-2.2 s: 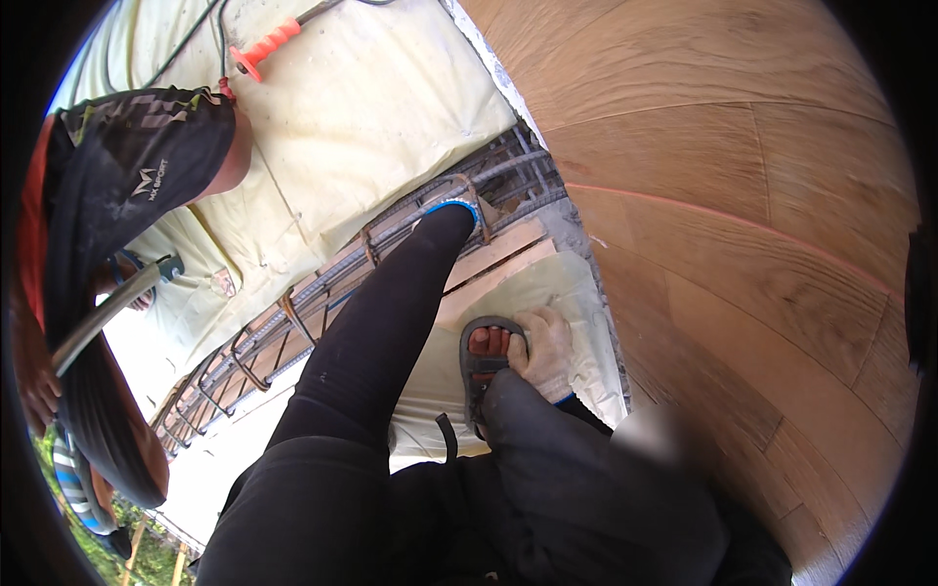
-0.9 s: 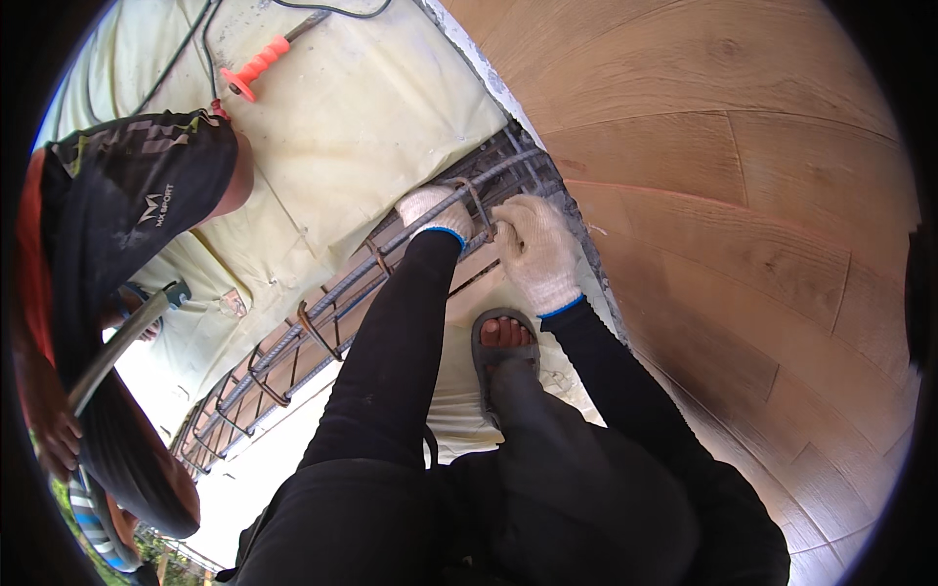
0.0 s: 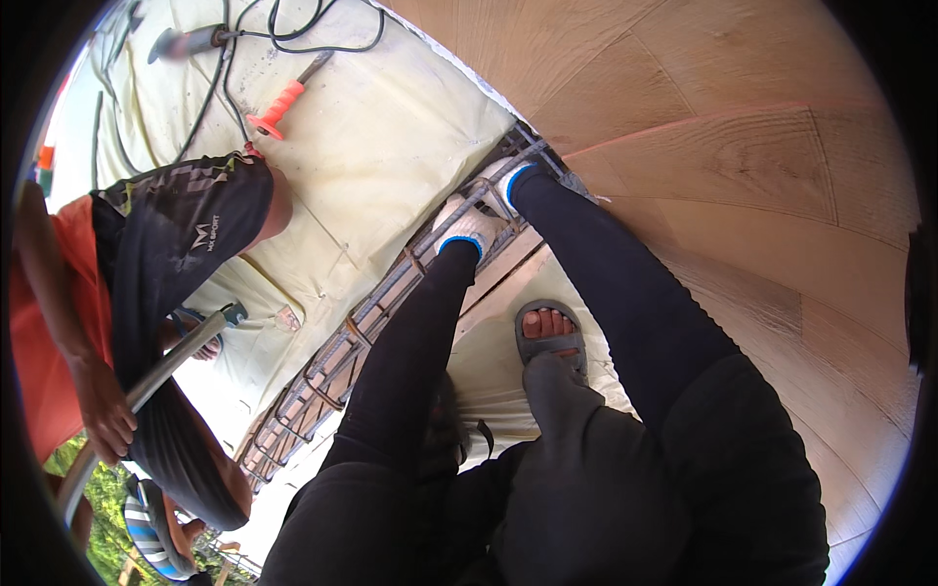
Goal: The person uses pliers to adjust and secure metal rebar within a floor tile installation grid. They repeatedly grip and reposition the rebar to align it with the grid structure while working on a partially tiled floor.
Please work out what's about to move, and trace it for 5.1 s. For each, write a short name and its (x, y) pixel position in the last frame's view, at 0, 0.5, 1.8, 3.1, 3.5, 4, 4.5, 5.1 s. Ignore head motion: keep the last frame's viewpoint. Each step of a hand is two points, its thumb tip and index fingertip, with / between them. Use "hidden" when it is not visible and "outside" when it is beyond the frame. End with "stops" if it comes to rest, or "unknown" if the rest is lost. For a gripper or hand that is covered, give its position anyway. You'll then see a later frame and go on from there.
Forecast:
left hand: (506, 224)/(464, 207) (504, 222)/(458, 205) (485, 215)/(484, 210) (486, 230)/(473, 232) (489, 235)/(488, 240) (476, 242)/(470, 242) (473, 237)/(467, 222) (472, 243)/(470, 244)
right hand: (485, 193)/(485, 189) (486, 193)/(483, 189) (496, 212)/(487, 199) (504, 184)/(508, 180) (569, 217)/(561, 204) (572, 275)/(570, 264) (521, 240)/(523, 235) (516, 201)/(508, 192)

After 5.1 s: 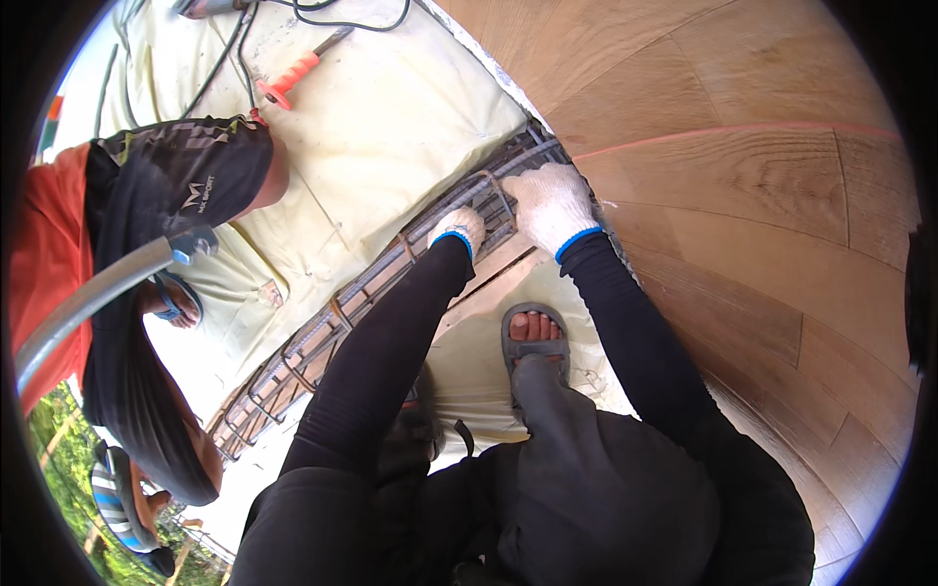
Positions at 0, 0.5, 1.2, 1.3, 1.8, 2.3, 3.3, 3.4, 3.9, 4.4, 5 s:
green-handled pincer pliers: (492, 214) (495, 211) (501, 205) (502, 194) (540, 212) (501, 214) (461, 296) (419, 298) (431, 329) (574, 316) (575, 313)
left hand: (469, 238)/(466, 240) (471, 240)/(464, 238) (486, 221)/(481, 221) (483, 215)/(480, 217) (495, 237)/(483, 230) (484, 284)/(485, 280) (526, 345)/(516, 345) (472, 356)/(463, 362) (435, 378)/(418, 373) (492, 239)/(484, 208) (510, 195)/(490, 200)
right hand: (521, 202)/(514, 192) (493, 210)/(511, 185) (522, 181)/(530, 170) (530, 182)/(539, 171) (545, 255)/(551, 242) (559, 194)/(568, 182) (459, 289)/(437, 256) (452, 277)/(435, 243) (430, 323)/(407, 328) (555, 324)/(551, 314) (559, 322)/(552, 313)

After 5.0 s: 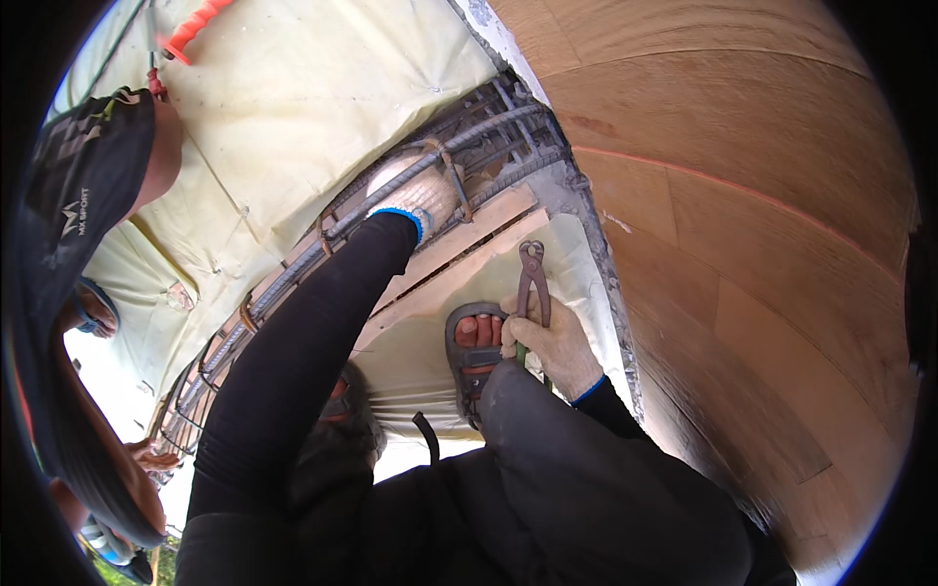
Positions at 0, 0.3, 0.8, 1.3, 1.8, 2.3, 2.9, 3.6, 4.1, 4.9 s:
green-handled pincer pliers: (533, 315) (533, 313) (539, 313) (538, 305) (493, 278) (398, 285) (423, 204) hidden hidden hidden
left hand: (465, 165)/(439, 167) (479, 169)/(459, 174) (448, 163)/(430, 167) (455, 166)/(438, 166) (460, 303)/(411, 246) (420, 365)/(388, 361) (428, 237)/(400, 230) (434, 178)/(421, 183) (446, 187)/(424, 182) (412, 171)/(408, 174)
right hand: (514, 325)/(506, 310) (515, 324)/(507, 310) (524, 323)/(513, 312) (535, 319)/(521, 285) (487, 281)/(464, 258) (396, 314)/(386, 308) (484, 282)/(478, 258) (500, 294)/(492, 265) stops

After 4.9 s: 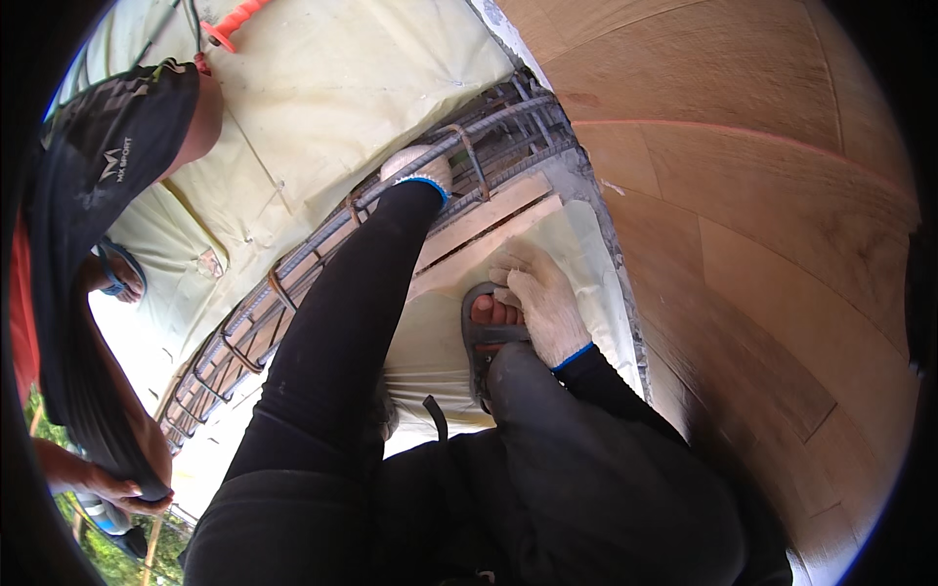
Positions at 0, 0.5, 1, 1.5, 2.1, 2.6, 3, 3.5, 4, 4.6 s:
left hand: (435, 163)/(431, 166) (435, 163)/(433, 162) (448, 157)/(442, 153) (455, 162)/(442, 154) (462, 156)/(445, 149) (468, 149)/(449, 141) (477, 151)/(458, 143) (479, 151)/(461, 148) (483, 162)/(463, 156) (474, 160)/(462, 155)
right hand: (515, 275)/(509, 246) (515, 272)/(510, 247) (517, 273)/(510, 250) (520, 277)/(511, 248) (526, 292)/(513, 251) (530, 306)/(522, 262) stops

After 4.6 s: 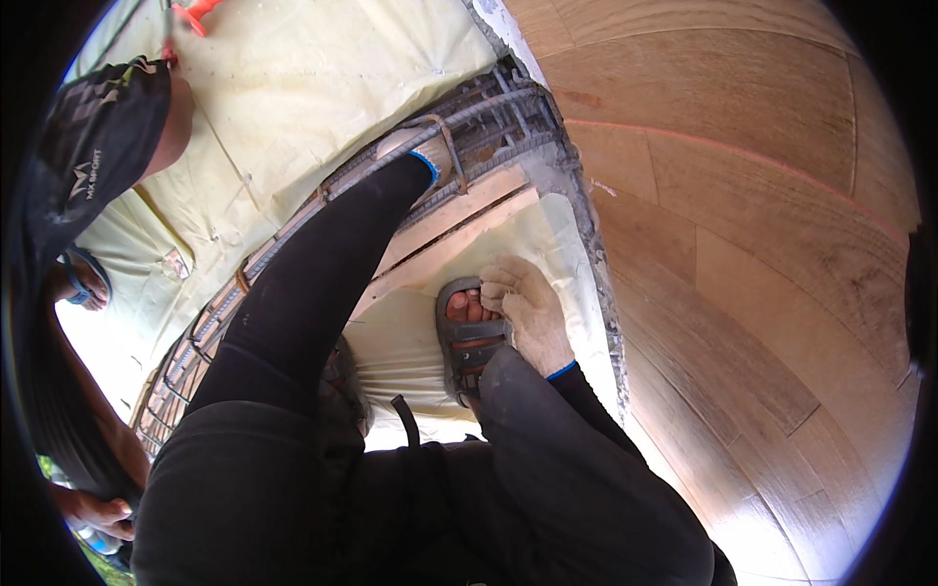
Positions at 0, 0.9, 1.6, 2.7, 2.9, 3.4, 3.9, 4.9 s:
left hand: (446, 150)/(433, 144) (458, 138)/(438, 148) (468, 139)/(444, 145) (462, 147)/(444, 144) (454, 147)/(436, 142) (441, 153)/(424, 141) (440, 163)/(408, 151) (388, 185)/(375, 163)
right hand: (507, 306)/(497, 260) (507, 304)/(498, 261) (505, 294)/(498, 259) (497, 251)/(490, 230) (498, 181)/(497, 159) (463, 142)/(469, 139) (454, 149)/(445, 134) (433, 140)/(427, 127)

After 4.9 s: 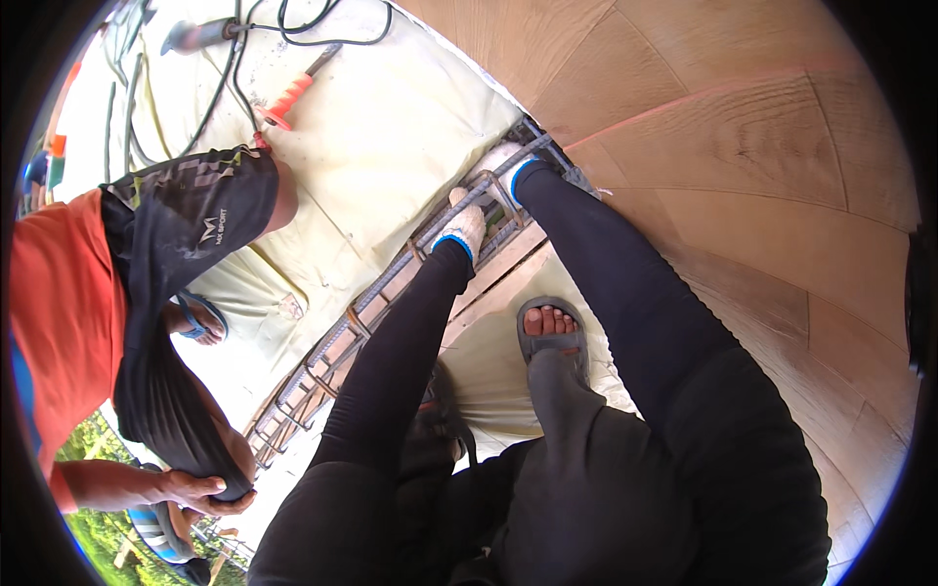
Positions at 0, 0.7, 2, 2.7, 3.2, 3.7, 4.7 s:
left hand: (465, 230)/(450, 212) (470, 174)/(474, 191) (487, 213)/(467, 215) (498, 223)/(466, 213) (496, 217)/(466, 203) (478, 211)/(472, 201) (487, 190)/(493, 190)
right hand: (494, 185)/(487, 175) (487, 187)/(488, 178) (484, 193)/(487, 184) (501, 195)/(497, 184) (505, 196)/(493, 180) (500, 195)/(489, 177) (504, 192)/(505, 183)

